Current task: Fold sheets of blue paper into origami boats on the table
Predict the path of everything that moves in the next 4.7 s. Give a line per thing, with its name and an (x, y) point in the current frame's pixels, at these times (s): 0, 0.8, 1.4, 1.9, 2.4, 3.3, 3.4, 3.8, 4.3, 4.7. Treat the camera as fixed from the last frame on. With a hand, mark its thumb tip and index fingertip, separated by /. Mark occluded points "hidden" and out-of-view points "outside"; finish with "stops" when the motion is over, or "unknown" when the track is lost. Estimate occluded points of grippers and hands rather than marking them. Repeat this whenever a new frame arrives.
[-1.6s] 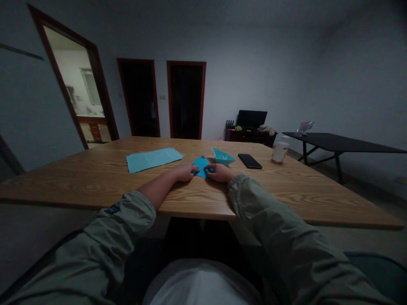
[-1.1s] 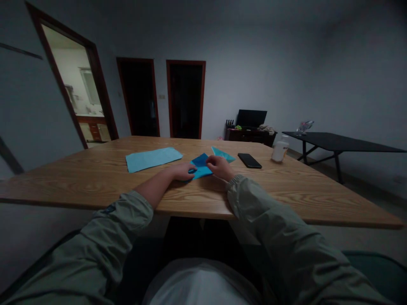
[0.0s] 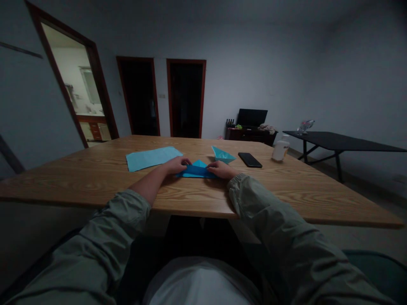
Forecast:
bright blue origami paper: (198, 169) (199, 170) (198, 170) (199, 171) (199, 172) (200, 149) (197, 151) (198, 156) (196, 157) (199, 168)
left hand: (186, 168)/(191, 166) (185, 171)/(183, 172) (184, 167)/(185, 164) (184, 170)/(184, 167) (189, 174)/(185, 169) (194, 153)/(195, 152) (190, 153)/(193, 151) (187, 156)/(188, 150) (186, 156)/(185, 150) (187, 166)/(188, 162)
right hand: (207, 169)/(206, 171) (215, 166)/(214, 162) (215, 167)/(213, 166) (215, 166)/(213, 165) (213, 170)/(212, 170) (198, 161)/(195, 158) (207, 154)/(206, 148) (213, 154)/(214, 152) (213, 155)/(215, 153) (215, 164)/(212, 163)

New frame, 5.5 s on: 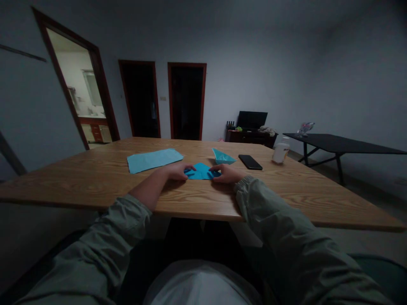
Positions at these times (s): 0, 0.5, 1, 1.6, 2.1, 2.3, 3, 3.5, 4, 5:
bright blue origami paper: (201, 172) (202, 171) (202, 169) (200, 170) (201, 170) (203, 170) (201, 171) (200, 170) (198, 168) (201, 157)
left hand: (185, 179)/(196, 171) (193, 180)/(197, 169) (194, 172)/(194, 173) (191, 166)/(187, 164) (188, 172)/(189, 172) (187, 172)/(187, 173) (188, 176)/(188, 172) (195, 173)/(193, 170) (194, 172)/(193, 166) (200, 156)/(198, 144)
right hand: (214, 180)/(208, 171) (212, 178)/(207, 169) (211, 177)/(207, 171) (215, 171)/(213, 169) (216, 170)/(215, 165) (219, 168)/(221, 166) (214, 173)/(212, 171) (202, 176)/(206, 168) (205, 172)/(204, 167) (206, 156)/(206, 151)

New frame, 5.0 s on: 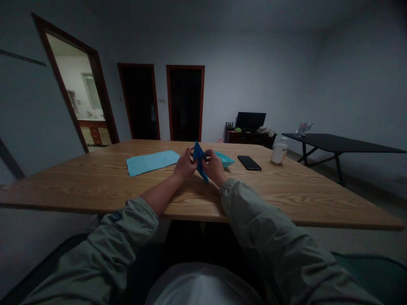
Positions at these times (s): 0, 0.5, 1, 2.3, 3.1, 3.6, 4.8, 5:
bright blue origami paper: (199, 159) (202, 161) (200, 176) (198, 167) (204, 167) (200, 169) (200, 153) (201, 157)
left hand: (197, 159)/(196, 147) (190, 155)/(196, 151) (194, 178)/(194, 179) (198, 160)/(197, 160) (195, 172)/(200, 169) (199, 164)/(198, 160) (203, 161)/(201, 150) (202, 160)/(201, 150)
right hand: (203, 158)/(203, 154) (212, 156)/(209, 152) (207, 178)/(207, 179) (203, 163)/(208, 147) (207, 161)/(204, 163) (201, 164)/(198, 166) (199, 163)/(195, 152) unknown

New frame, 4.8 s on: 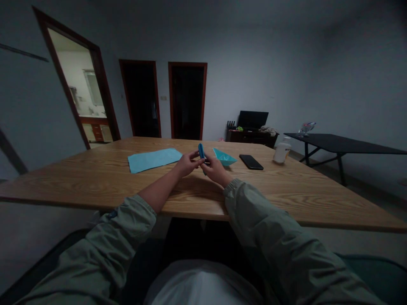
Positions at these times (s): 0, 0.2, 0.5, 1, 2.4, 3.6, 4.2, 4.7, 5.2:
bright blue origami paper: (202, 152) (203, 156) (200, 157) (200, 161) (200, 163) (202, 175) (197, 167) (194, 162) (197, 158)
left hand: (205, 160)/(203, 149) (204, 160)/(203, 149) (203, 160)/(201, 150) (195, 160)/(201, 149) (202, 164)/(201, 158) (196, 172)/(197, 171) (199, 158)/(205, 162) (192, 157)/(194, 158) unknown

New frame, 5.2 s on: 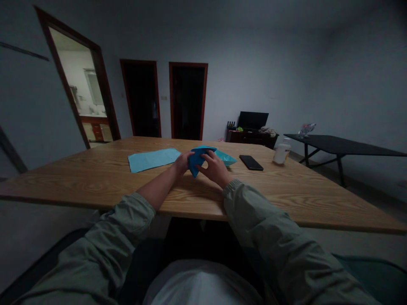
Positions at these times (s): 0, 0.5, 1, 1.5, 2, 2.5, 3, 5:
bright blue origami paper: (197, 158) (196, 161) (193, 161) (193, 160) (197, 160) (198, 160) (198, 161) (187, 169)

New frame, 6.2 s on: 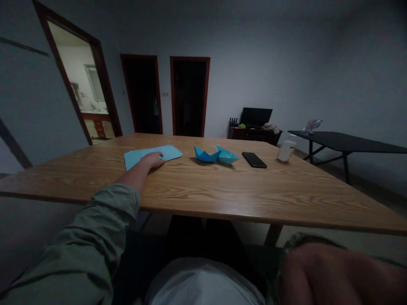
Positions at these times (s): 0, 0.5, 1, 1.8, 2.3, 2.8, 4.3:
pale blue creased paper sheet: (151, 155) (169, 131) (184, 131) (209, 140) (204, 146) (207, 152) (204, 177)
left hand: (165, 163)/(162, 157) (157, 139)/(157, 140) (167, 131)/(167, 135) (199, 121)/(190, 108) (198, 148)/(197, 142) (198, 153)/(197, 146) (200, 173)/(202, 169)

